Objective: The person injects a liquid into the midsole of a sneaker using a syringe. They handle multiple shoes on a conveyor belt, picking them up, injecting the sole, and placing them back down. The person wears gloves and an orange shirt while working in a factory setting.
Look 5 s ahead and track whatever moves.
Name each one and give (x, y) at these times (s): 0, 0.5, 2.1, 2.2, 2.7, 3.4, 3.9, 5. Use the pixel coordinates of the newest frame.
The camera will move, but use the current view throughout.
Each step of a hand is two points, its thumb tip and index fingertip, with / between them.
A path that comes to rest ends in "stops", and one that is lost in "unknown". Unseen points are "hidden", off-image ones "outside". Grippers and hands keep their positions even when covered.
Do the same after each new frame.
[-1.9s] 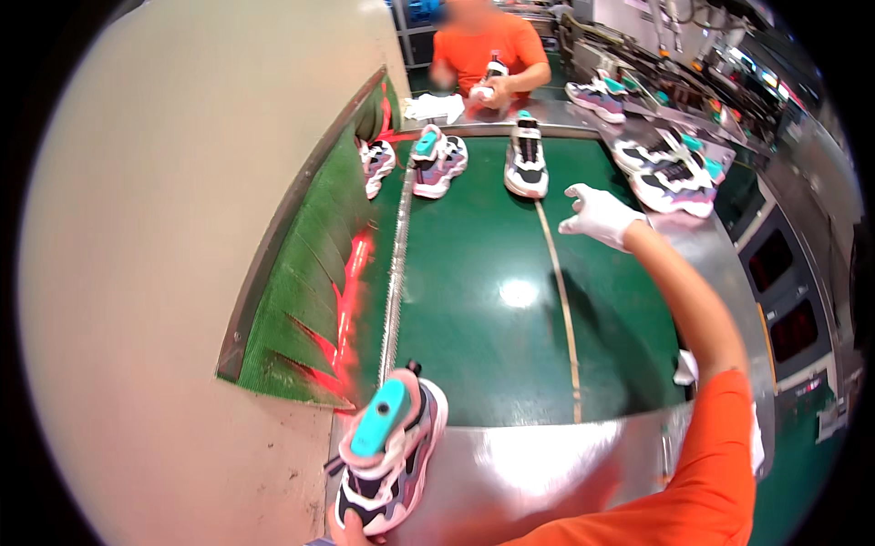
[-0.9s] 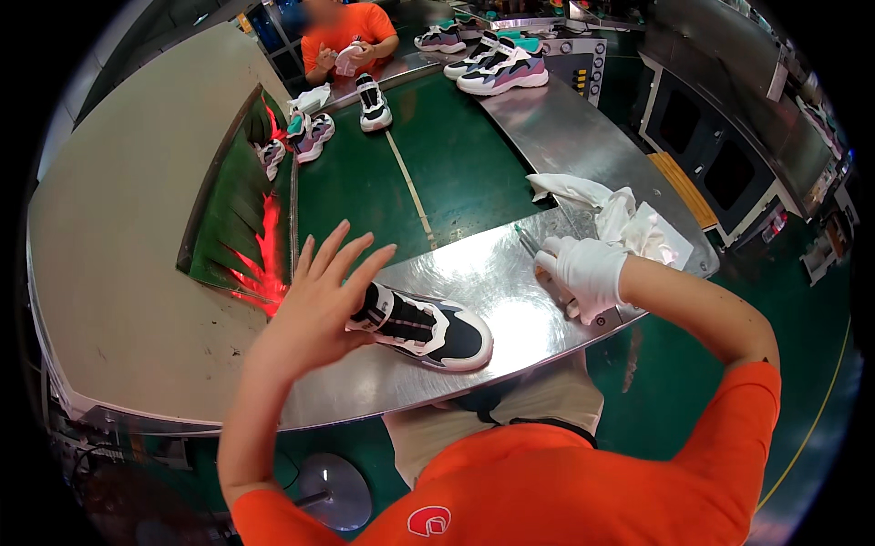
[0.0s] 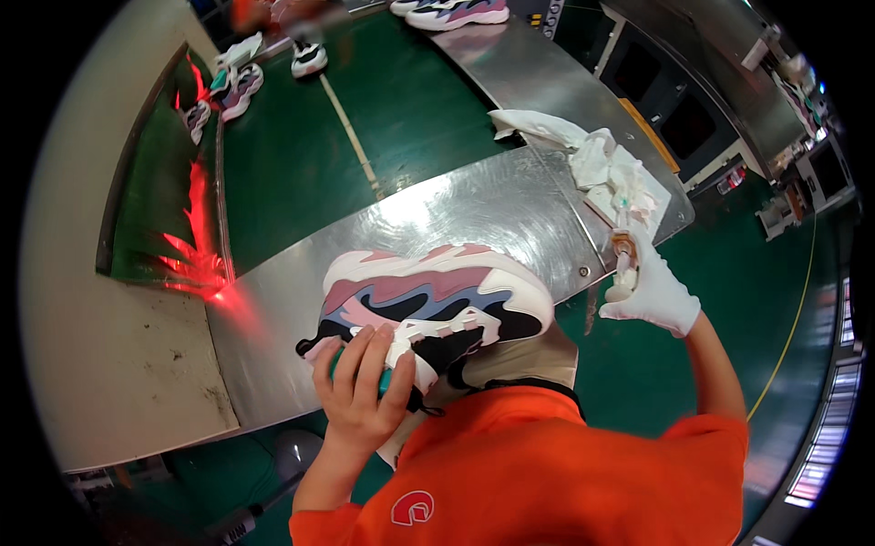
white, black and pink sneaker: (431, 311) (403, 308) (402, 306) (401, 305) (407, 299) (419, 296) (429, 293) (449, 300)
clear syringe with green tip and orange band: (623, 248) (616, 241) (439, 234) (459, 240) (487, 234) (548, 234) (571, 240) (609, 277)
left hand: (399, 368)/(406, 355) (410, 362)/(416, 352) (426, 366)/(425, 364) (425, 367)/(424, 362) (419, 360)/(421, 355) (409, 355)/(413, 348) (404, 351)/(412, 338) (437, 360)/(410, 340)
right hand: (609, 313)/(619, 231) (638, 301)/(619, 224) (496, 168)/(463, 227) (494, 232)/(478, 235) (524, 232)/(503, 235) (670, 176)/(565, 226) (682, 197)/(601, 208) (715, 290)/(641, 263)

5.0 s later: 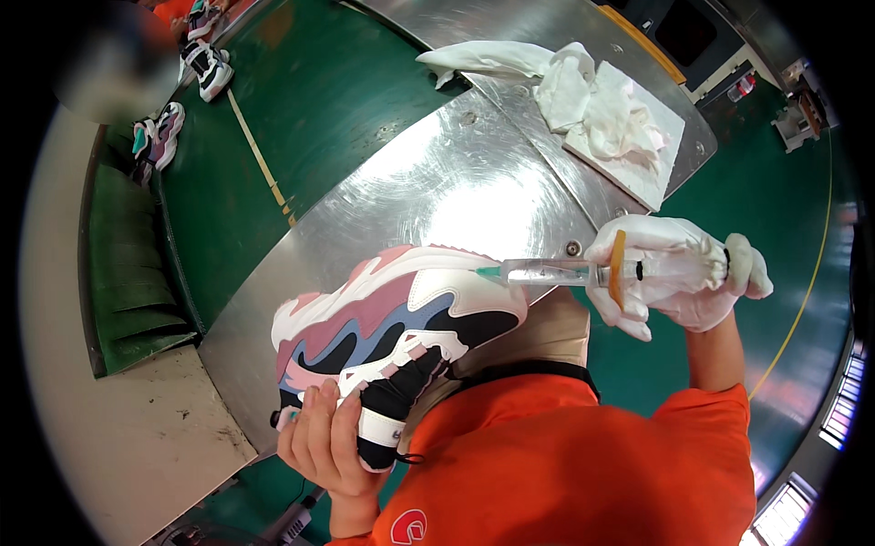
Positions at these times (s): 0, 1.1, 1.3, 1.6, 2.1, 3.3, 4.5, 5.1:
white, black and pink sneaker: (390, 334) (397, 336) (397, 330) (393, 316) (392, 278) (348, 287) (306, 339) (282, 311)
clear syringe with green tip and orange band: (602, 274) (614, 333) (597, 346) (574, 342) (538, 337) (619, 226) (534, 340) (383, 221)
left hand: (386, 407)/(348, 396) (397, 407)/(351, 398) (390, 402)/(343, 385) (386, 387)/(323, 351) (356, 339)/(302, 288) (469, 251)/(462, 215) (242, 278)/(236, 158) (187, 264)/(204, 178)
right hand: (757, 280)/(652, 244) (697, 403)/(595, 302) (659, 491)/(587, 320) (600, 484)/(566, 331) (552, 441)/(535, 338) (596, 322)/(618, 214) (802, 466)/(454, 179) (667, 192)/(371, 121)

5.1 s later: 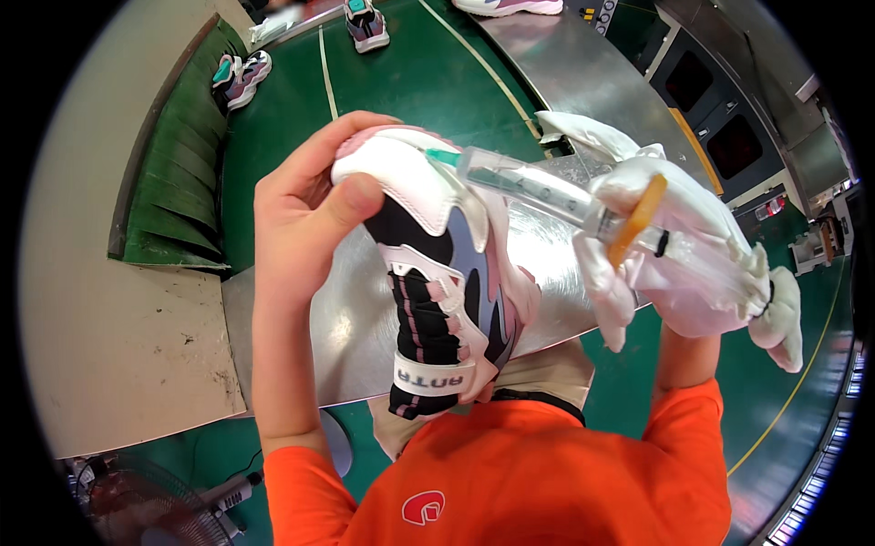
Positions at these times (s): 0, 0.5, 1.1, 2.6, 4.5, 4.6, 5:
white, black and pink sneaker: (444, 266) (468, 294) (450, 305) (452, 289) (426, 318) (427, 320) (454, 326)
clear syringe with green tip and orange band: (611, 227) (589, 260) (606, 312) (635, 319) (615, 321) (616, 321) (616, 333)
left hand: (396, 184)/(395, 126) (323, 206)/(358, 175) (292, 209)/(343, 183) (330, 190)/(377, 203) (388, 398)/(396, 389) (402, 410)/(410, 402) (468, 435)/(465, 422)
right hand: (732, 245)/(611, 172) (664, 271)/(586, 234) (672, 312)/(595, 301) (691, 349)/(620, 311) (634, 359)/(603, 313) (635, 362)/(604, 314) (633, 384)/(603, 324)

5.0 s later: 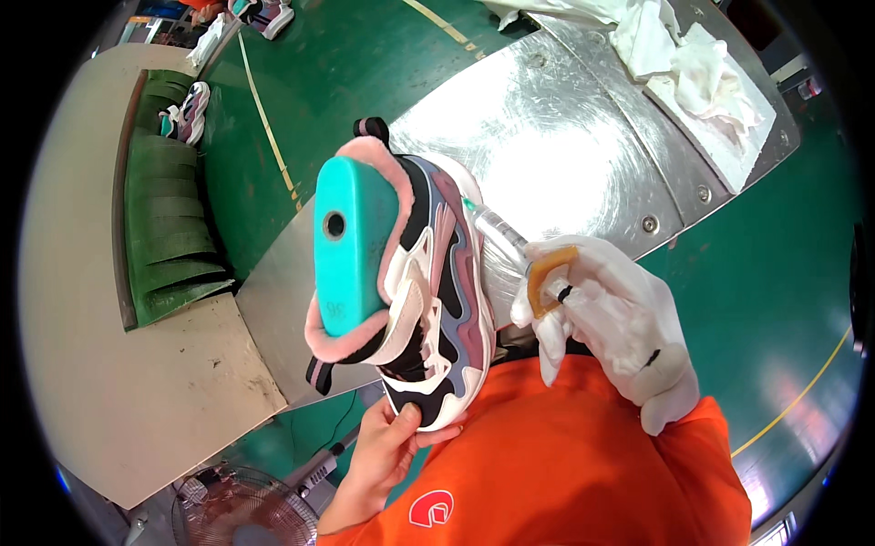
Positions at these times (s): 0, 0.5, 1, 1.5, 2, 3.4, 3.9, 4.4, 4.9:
white, black and pink sneaker: (403, 280) (421, 272) (360, 258) (218, 142) (229, 164) stops
white, black and pink sneaker: hidden hidden outside outside outside (232, 266) (195, 373) (279, 334) (383, 329)
clear syringe with green tip and orange band: (540, 269) (564, 295) (643, 176) (669, 177) (697, 232) (708, 165) (743, 163) (710, 174) (318, 294)
left hand: (412, 402)/(435, 383) (426, 409)/(423, 385) (368, 265)/(326, 219) (224, 135)/(212, 155) outside (486, 324)/(379, 207) (251, 337)/(221, 323) (298, 408)/(280, 387) (342, 446)/(325, 448)
right hand: (572, 358)/(526, 256) (620, 450)/(560, 266) (574, 240)/(656, 132) (603, 227)/(677, 148) (606, 257)/(655, 219) (691, 226)/(705, 122) (724, 292)/(722, 131) (754, 220)/(693, 143) (193, 247)/(323, 253)

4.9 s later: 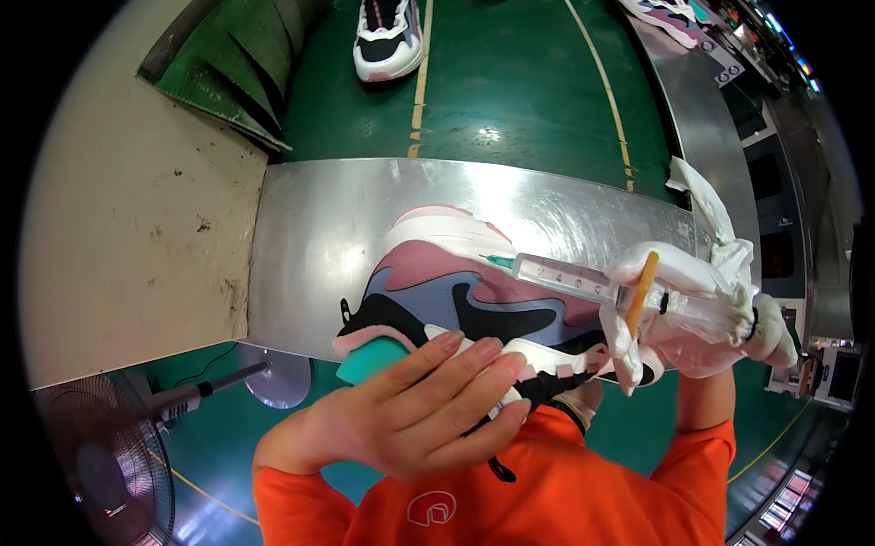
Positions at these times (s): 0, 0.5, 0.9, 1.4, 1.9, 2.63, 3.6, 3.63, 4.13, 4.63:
white, black and pink sneaker: (479, 307) (480, 307) (472, 322) (472, 328) (487, 327) (487, 335) (500, 326) stops
clear syringe with green tip and orange band: (619, 293) (592, 288) (606, 304) (637, 315) (670, 321) (700, 358) (748, 291) (751, 292) (740, 319) (733, 323)
left hand: (493, 407)/(501, 407) (497, 413)/(515, 408) (491, 423)/(505, 411) (487, 429)/(501, 417) (476, 420)/(498, 414) (466, 429)/(488, 420) (480, 427)/(502, 427) (481, 426)/(501, 427) (484, 426)/(497, 430) (483, 408)/(499, 403)
right hand: (747, 318)/(619, 268) (701, 276)/(587, 277) (708, 258)/(597, 297) (669, 332)/(627, 301) (734, 367)/(658, 312) (810, 419)/(695, 345) (773, 390)/(745, 265) (768, 389)/(750, 269) (719, 345)/(745, 300) (715, 355)/(738, 307)

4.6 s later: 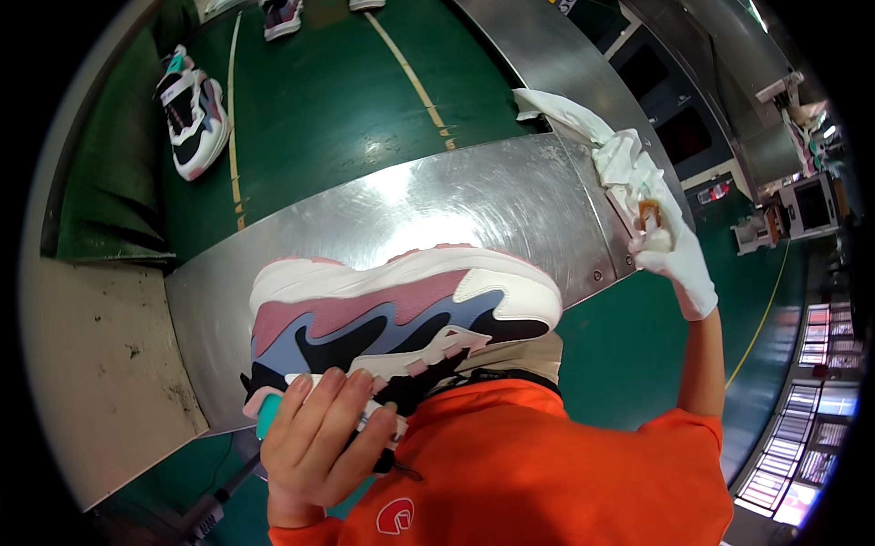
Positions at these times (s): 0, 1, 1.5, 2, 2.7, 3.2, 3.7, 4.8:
white, black and pink sneaker: (390, 330) (394, 327) (409, 328) (416, 331) (409, 329) (435, 307) (426, 254) (388, 249)
clear syringe with green tip and orange band: (648, 218) (595, 264) (625, 287) (641, 295) (646, 320) (607, 338) (546, 320) (546, 146)
left hand: (379, 416)/(384, 407) (366, 411)/(372, 405) (379, 422)/(368, 401) (409, 431)/(391, 413) (413, 431)/(400, 417) (413, 406)/(389, 367) (374, 326)/(338, 241) (493, 225)/(464, 204)
right hand: (640, 259)/(648, 200) (692, 244)/(569, 261) (734, 291)/(610, 272) (725, 322)/(616, 280) (710, 367)/(625, 306) (634, 454)/(603, 325) (558, 400)/(547, 309) (510, 196)/(536, 146)

